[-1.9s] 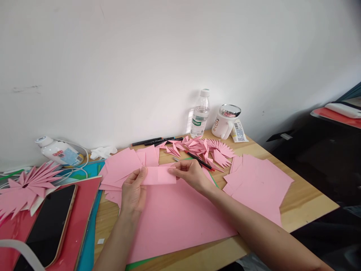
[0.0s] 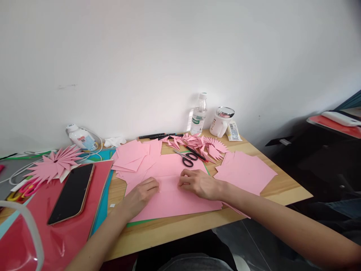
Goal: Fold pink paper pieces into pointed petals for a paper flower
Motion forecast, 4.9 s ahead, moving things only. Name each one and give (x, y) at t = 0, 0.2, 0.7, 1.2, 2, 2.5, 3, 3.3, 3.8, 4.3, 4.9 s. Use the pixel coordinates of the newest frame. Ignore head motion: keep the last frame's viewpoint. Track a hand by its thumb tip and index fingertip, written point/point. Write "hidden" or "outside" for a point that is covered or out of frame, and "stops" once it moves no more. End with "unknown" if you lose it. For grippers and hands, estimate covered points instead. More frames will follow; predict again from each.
left hand: (156, 191)/(164, 196) (157, 197)/(163, 200) (157, 192)/(163, 194) (158, 194)/(168, 186) (162, 198)/(171, 190) (161, 199)/(171, 189) (161, 200)/(169, 190) (160, 198)/(168, 190) (159, 197)/(169, 189) (165, 195)/(171, 185) (165, 196)/(159, 180)
right hand: (185, 187)/(181, 191) (188, 191)/(183, 196) (187, 192)/(180, 193) (189, 194)/(178, 190) (190, 194)/(178, 188) (186, 181)/(181, 180) (170, 191)/(168, 187) (170, 191)/(166, 183) (172, 189)/(166, 180) (187, 186)/(178, 178) (182, 181)/(180, 183)

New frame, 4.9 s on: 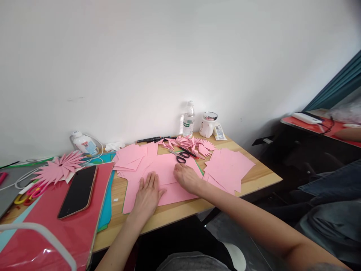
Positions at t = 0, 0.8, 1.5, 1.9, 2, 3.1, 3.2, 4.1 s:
small creased pink paper square: (166, 178) (161, 150) (161, 152) (163, 156) (164, 156) (163, 166) (161, 166) (159, 155)
left hand: (163, 189)/(157, 176) (162, 154)/(163, 162) (160, 154)/(159, 164) (162, 157)/(159, 166) (162, 157)/(160, 165) (159, 154)/(157, 166) stops
right hand: (177, 175)/(176, 177) (162, 153)/(165, 157) (163, 158)/(164, 154) (165, 153)/(166, 156) (165, 151)/(168, 157) (163, 152)/(171, 159) (162, 154)/(169, 161) (162, 156)/(168, 162)

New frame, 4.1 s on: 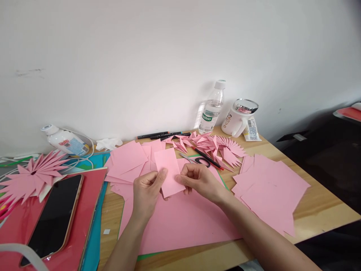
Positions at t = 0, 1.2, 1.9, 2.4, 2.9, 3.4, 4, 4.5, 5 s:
small creased pink paper square: (170, 173) (178, 166) (170, 170) (170, 168) (168, 169) (171, 163) (168, 156) stops
left hand: (167, 171)/(165, 190) (175, 175)/(171, 162) (178, 177)/(174, 164) (164, 170)/(168, 161) (166, 168)/(168, 164) (162, 171)/(165, 160) (167, 173)/(164, 158) (171, 180)/(170, 168) (167, 171)/(141, 152)
right hand: (176, 178)/(184, 185) (175, 186)/(168, 166) (170, 193)/(167, 166) (179, 169)/(181, 175) (182, 167)/(183, 153) (186, 162)/(179, 163) (183, 171)/(179, 161) (179, 180)/(177, 172) (177, 172)/(183, 171)

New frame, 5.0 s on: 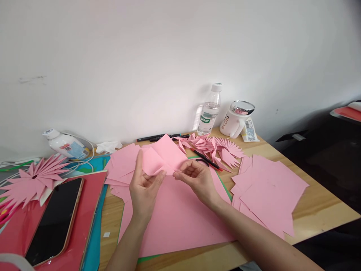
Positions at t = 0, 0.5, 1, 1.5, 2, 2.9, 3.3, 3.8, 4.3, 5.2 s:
left hand: (165, 173)/(140, 154) (167, 172)/(162, 167) (169, 174)/(167, 175) (168, 174)/(167, 175) (169, 174)/(167, 175) (166, 170)/(163, 166) (168, 171)/(167, 171) (168, 172)/(165, 171) (169, 173)/(168, 173) (168, 178)/(166, 172)
right hand: (175, 174)/(182, 173) (174, 174)/(182, 152) (172, 179)/(174, 160) (172, 179)/(173, 162) (172, 179)/(173, 168) (173, 180)/(172, 167) (170, 182)/(173, 167) (171, 182)/(175, 165) (171, 182)/(175, 165) (173, 177)/(178, 162)

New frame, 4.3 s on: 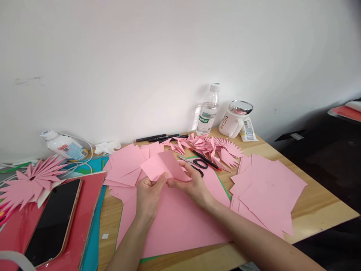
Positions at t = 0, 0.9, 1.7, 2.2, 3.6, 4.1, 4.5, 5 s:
left hand: (168, 174)/(167, 174) (167, 179)/(164, 173) (164, 174)/(163, 170) (155, 167)/(153, 164) (169, 175)/(169, 181) (173, 175)/(170, 183) (178, 180)/(174, 182) (176, 178)/(176, 180)
right hand: (170, 183)/(173, 166) (172, 178)/(176, 163) (176, 170)/(177, 162) (174, 182)/(166, 172) (175, 170)/(179, 172) (177, 168)/(181, 171) (176, 168)/(181, 171) (175, 173)/(179, 165)

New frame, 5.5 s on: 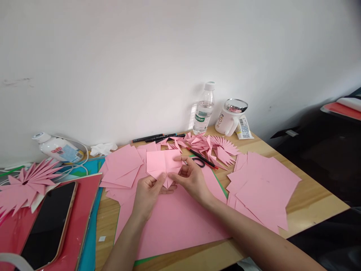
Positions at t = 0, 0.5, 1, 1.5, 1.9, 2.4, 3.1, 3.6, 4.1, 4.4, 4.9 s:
small creased pink paper square: (165, 166) (165, 167) (165, 166) (165, 167) (164, 166) (165, 167) (163, 168) (162, 168) (167, 166) (171, 168) (174, 178)
left hand: (171, 176)/(170, 182) (171, 176)/(170, 184) (174, 179)/(173, 180) (178, 184)/(172, 186) (170, 177)/(165, 189) (175, 182)/(162, 193) (172, 182)/(168, 185) (170, 181)/(169, 183) (170, 179)/(169, 176) (166, 175)/(167, 178) (168, 177)/(157, 190)
right hand: (170, 174)/(176, 162) (172, 173)/(176, 162) (171, 173)/(176, 162) (172, 174)/(176, 162) (172, 173)/(176, 161) (171, 174)/(176, 161) (176, 178)/(174, 158) (175, 178)/(173, 158) (172, 174)/(171, 164) (175, 172)/(174, 159) (170, 179)/(172, 168)

